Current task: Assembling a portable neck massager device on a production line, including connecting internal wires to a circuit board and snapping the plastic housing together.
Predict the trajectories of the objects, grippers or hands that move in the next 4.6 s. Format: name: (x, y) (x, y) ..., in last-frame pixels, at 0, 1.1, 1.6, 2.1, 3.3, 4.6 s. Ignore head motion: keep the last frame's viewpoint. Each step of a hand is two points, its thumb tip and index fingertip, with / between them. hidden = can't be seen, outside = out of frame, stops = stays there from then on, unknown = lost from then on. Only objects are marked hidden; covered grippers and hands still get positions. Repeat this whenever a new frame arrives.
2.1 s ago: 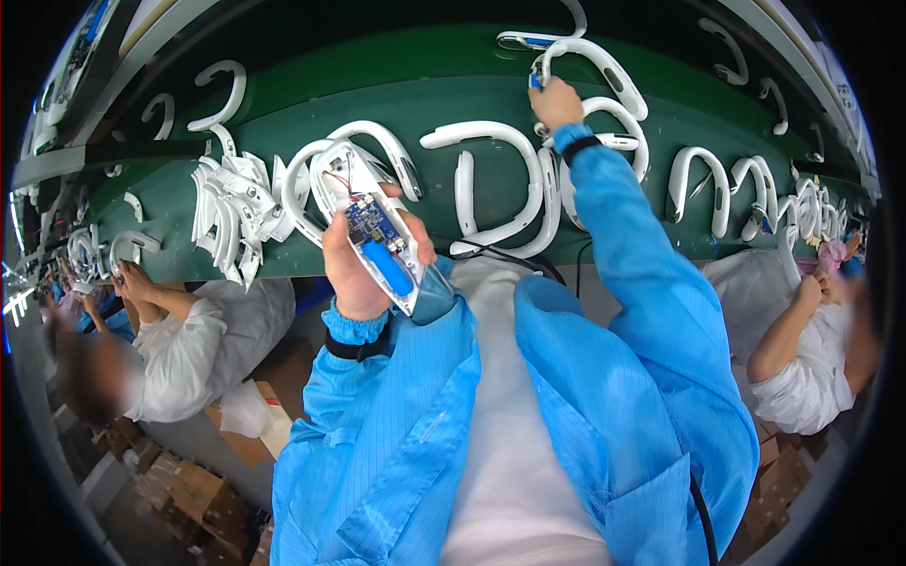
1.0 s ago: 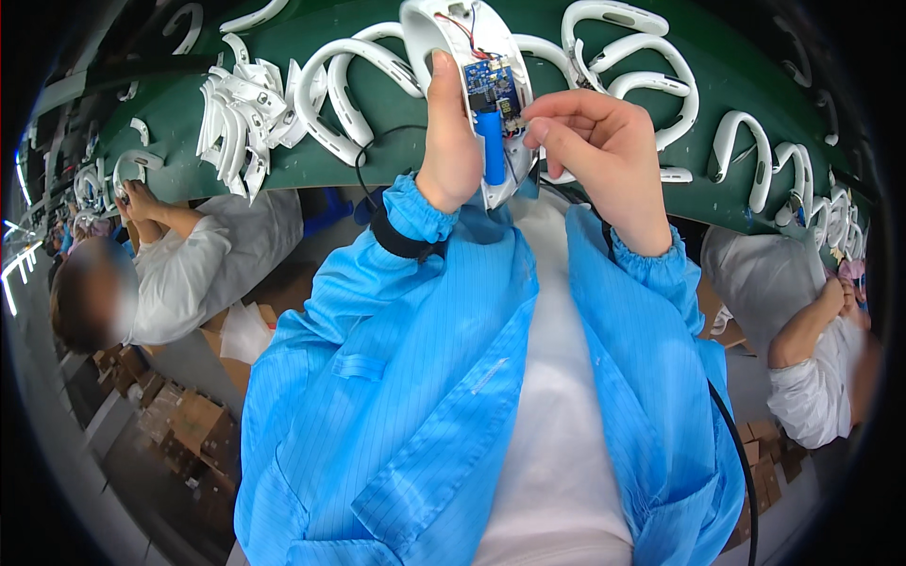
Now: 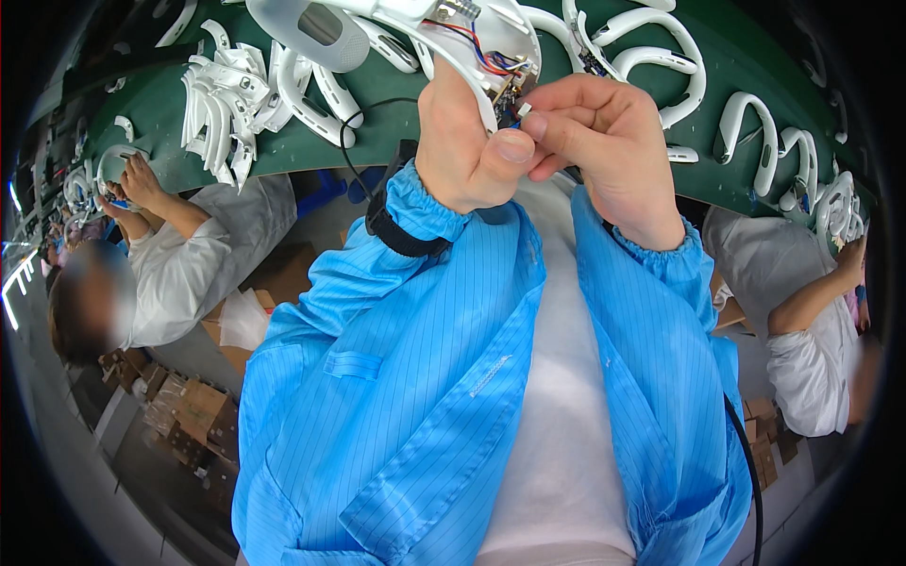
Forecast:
white neck massager with circuit board and blue battery: (464, 35) (455, 40) (450, 36) (414, 50) (442, 67) (446, 49)
left hand: (516, 165)/(494, 45) (521, 194)/(491, 53) (515, 179)/(497, 52) (480, 181)/(468, 46) (558, 196)/(527, 114) (570, 193)/(537, 85)
right hand: (535, 120)/(519, 109) (536, 135)/(518, 121) (531, 128)/(514, 119) (552, 145)/(535, 133) (545, 157)/(535, 155) (553, 143)/(540, 137)

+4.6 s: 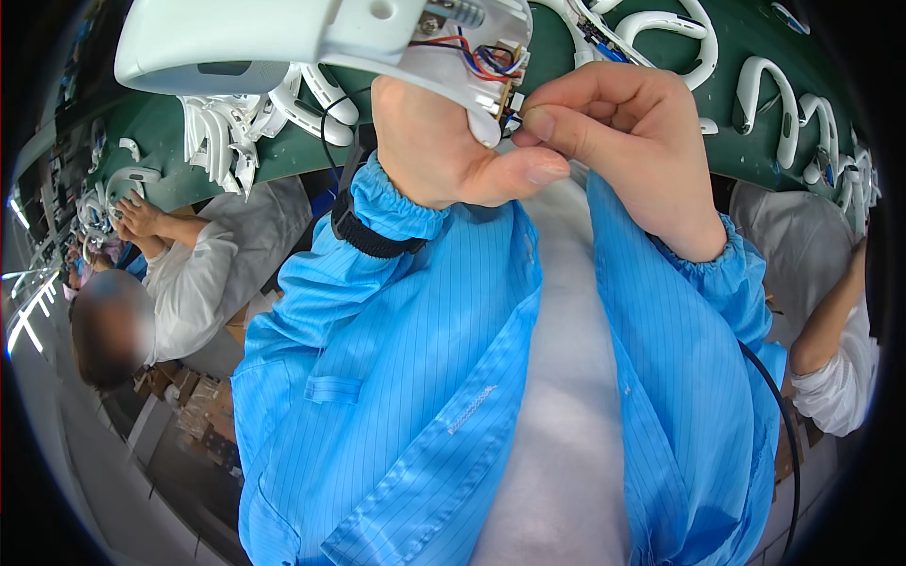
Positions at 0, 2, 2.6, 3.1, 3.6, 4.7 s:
white neck massager with circuit board and blue battery: (396, 31) outside outside outside outside (281, 140)
left hand: (563, 181)/(514, 56) (572, 121)/(500, 3) (589, 149)/(518, 30) (604, 176)/(535, 43) (609, 197)/(552, 34) (228, 154)/(311, 112)
right hand: (540, 122)/(525, 116) (541, 73)/(530, 71) (539, 68)/(531, 70) (579, 105)/(560, 93) (580, 111)/(571, 105) (550, 63)/(537, 50)

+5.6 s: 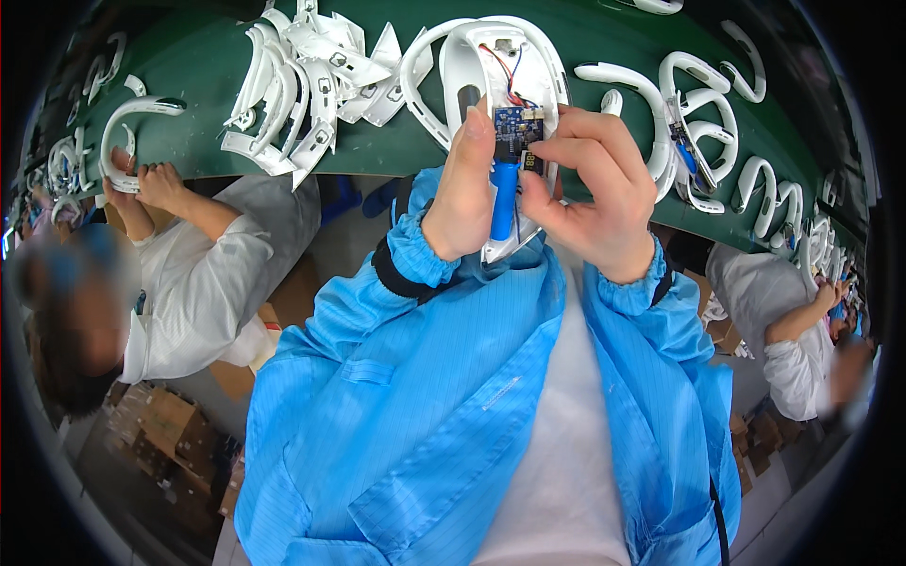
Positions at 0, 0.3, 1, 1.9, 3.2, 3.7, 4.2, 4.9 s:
white neck massager with circuit board and blue battery: (515, 120) (522, 108) (509, 112) (509, 108) (612, 130) (609, 130) (619, 141) (533, 102)
white curved plastic cover panel: (371, 99) (371, 99) (371, 99) (371, 99) (371, 99) (382, 101) (377, 126) (526, 92)
left hand: (469, 105)/(546, 96) (437, 72)/(552, 86) (437, 79)/(545, 93) (433, 82)/(540, 88) (373, 114)/(381, 135) (351, 139)/(347, 138) (317, 165)/(318, 161) (461, 48)/(496, 36)
right hand: (531, 174)/(545, 148) (548, 164)/(551, 113) (535, 158)/(541, 125) (535, 163)/(525, 135) (657, 109)/(608, 93) (648, 111)/(607, 97) (654, 120)/(618, 104) (517, 149)/(497, 99)

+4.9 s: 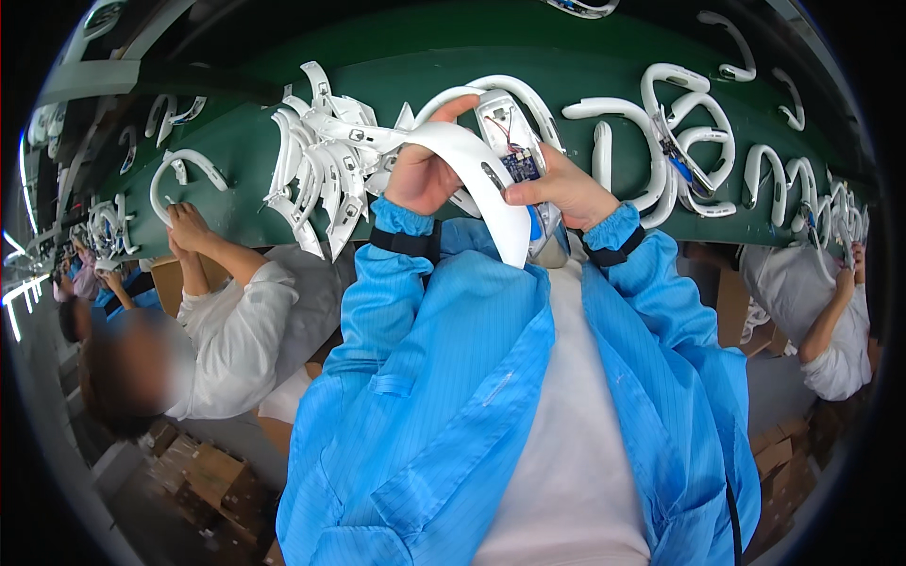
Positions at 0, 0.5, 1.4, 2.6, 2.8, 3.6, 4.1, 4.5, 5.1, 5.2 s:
white neck massager with circuit board and blue battery: (512, 153) (538, 116) (546, 122) (557, 124) (559, 120) (567, 121) (571, 121) (558, 132) (549, 133) (550, 135)
white curved plastic cover panel: (464, 156) (492, 121) (493, 157) (518, 141) (522, 141) (535, 138) (548, 127) (541, 167) stops
left hand: (445, 118)/(472, 101) (516, 137)/(485, 96) (473, 130)/(493, 137) (519, 140)/(516, 113) (522, 140)/(514, 113) (546, 134)/(514, 96) (543, 131)/(530, 100) (508, 108)/(518, 87) (520, 116)/(536, 82) (516, 110)/(551, 91)
right hand: (502, 196)/(486, 156) (490, 178)/(490, 135) (557, 124)/(514, 113) (542, 132)/(505, 122) (549, 136)/(513, 117) (562, 137)/(522, 115) (558, 149)/(522, 113) (570, 147)/(538, 109) (573, 136)/(516, 119) (565, 139)/(514, 122)

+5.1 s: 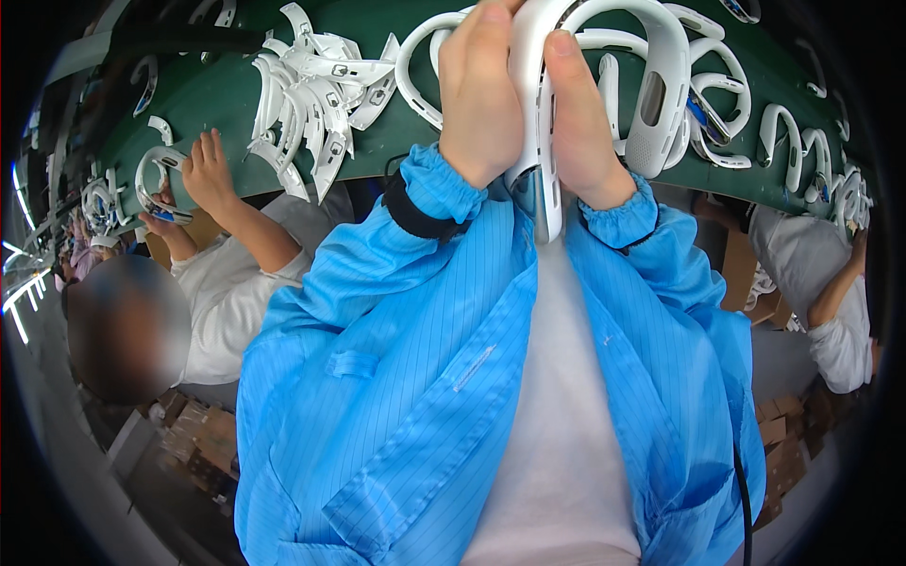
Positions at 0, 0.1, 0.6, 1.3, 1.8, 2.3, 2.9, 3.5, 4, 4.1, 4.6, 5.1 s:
white neck massager with circuit board and blue battery: (541, 35) (542, 39) (539, 48) (542, 57) (554, 56) (556, 51) (567, 53) (571, 45) (577, 46) (576, 50) (574, 62) (584, 61)
white curved plastic cover panel: (525, 71) (528, 74) (533, 83) (537, 91) (550, 83) (548, 78) (555, 67) (556, 65) (552, 73) (550, 79) (547, 93) (556, 94)
left hand: (502, 11)/outside (498, 7)/outside (522, 13)/(552, 16) (513, 16)/(551, 21) (512, 9)/(551, 2) (516, 17)/(546, 19) (582, 73)/(546, 58) (576, 64)/(552, 58) (551, 153)/(520, 56) (546, 162)/(525, 63) (539, 166)/(518, 68) (542, 167)/(529, 65)
right hand: (569, 35)/(503, 25) (560, 40)/(501, 30) (548, 26)/(514, 9) (548, 30)/(511, 22) (567, 19)/(518, 14) (567, 27)/(512, 26) (583, 41)/(527, 36) (596, 36)/(530, 41) (612, 27)/(528, 46) (602, 37)/(532, 53) (601, 52)/(540, 63) (612, 47)/(538, 55)

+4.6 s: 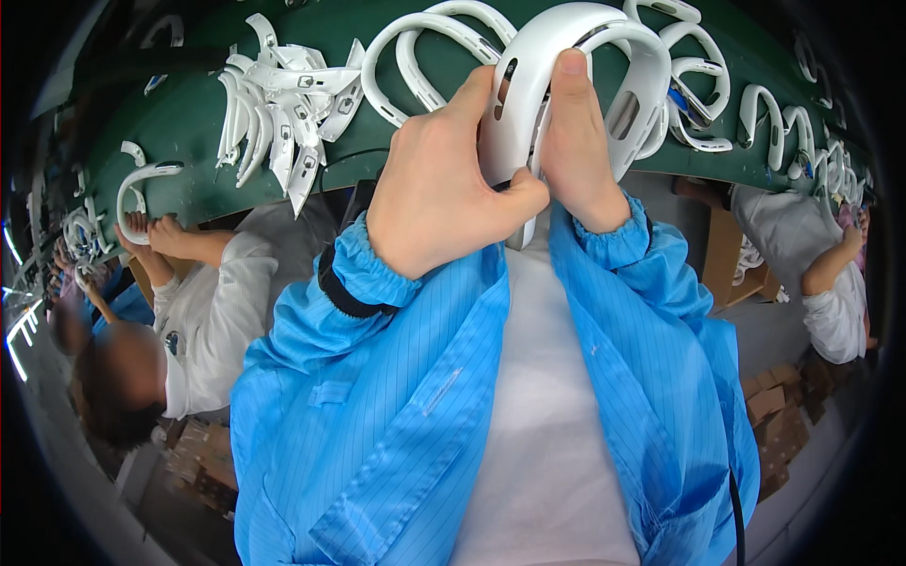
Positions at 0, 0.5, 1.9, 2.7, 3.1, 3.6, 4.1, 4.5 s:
white neck massager with circuit board and blue battery: (545, 64) (556, 62) (548, 55) (520, 59) (524, 36) (511, 64) (531, 41) (593, 34)
white curved plastic cover panel: (517, 99) (526, 100) (496, 192) (516, 123) (520, 87) (504, 85) (517, 65) hidden
left hand: (512, 177)/(485, 72) (516, 179)/(497, 69) (493, 15)/outside (504, 27)/outside outside/(522, 8) (457, 22)/(506, 27) (458, 14)/(518, 13) (642, 90)/(642, 30)
right hand: (574, 52)/(508, 67) (586, 46)/(506, 58) (512, 47)/(461, 48) (521, 2)/(449, 13) outside/(479, 2) (524, 30)/(473, 42) (544, 9)/(497, 38) (556, 41)/(507, 45)

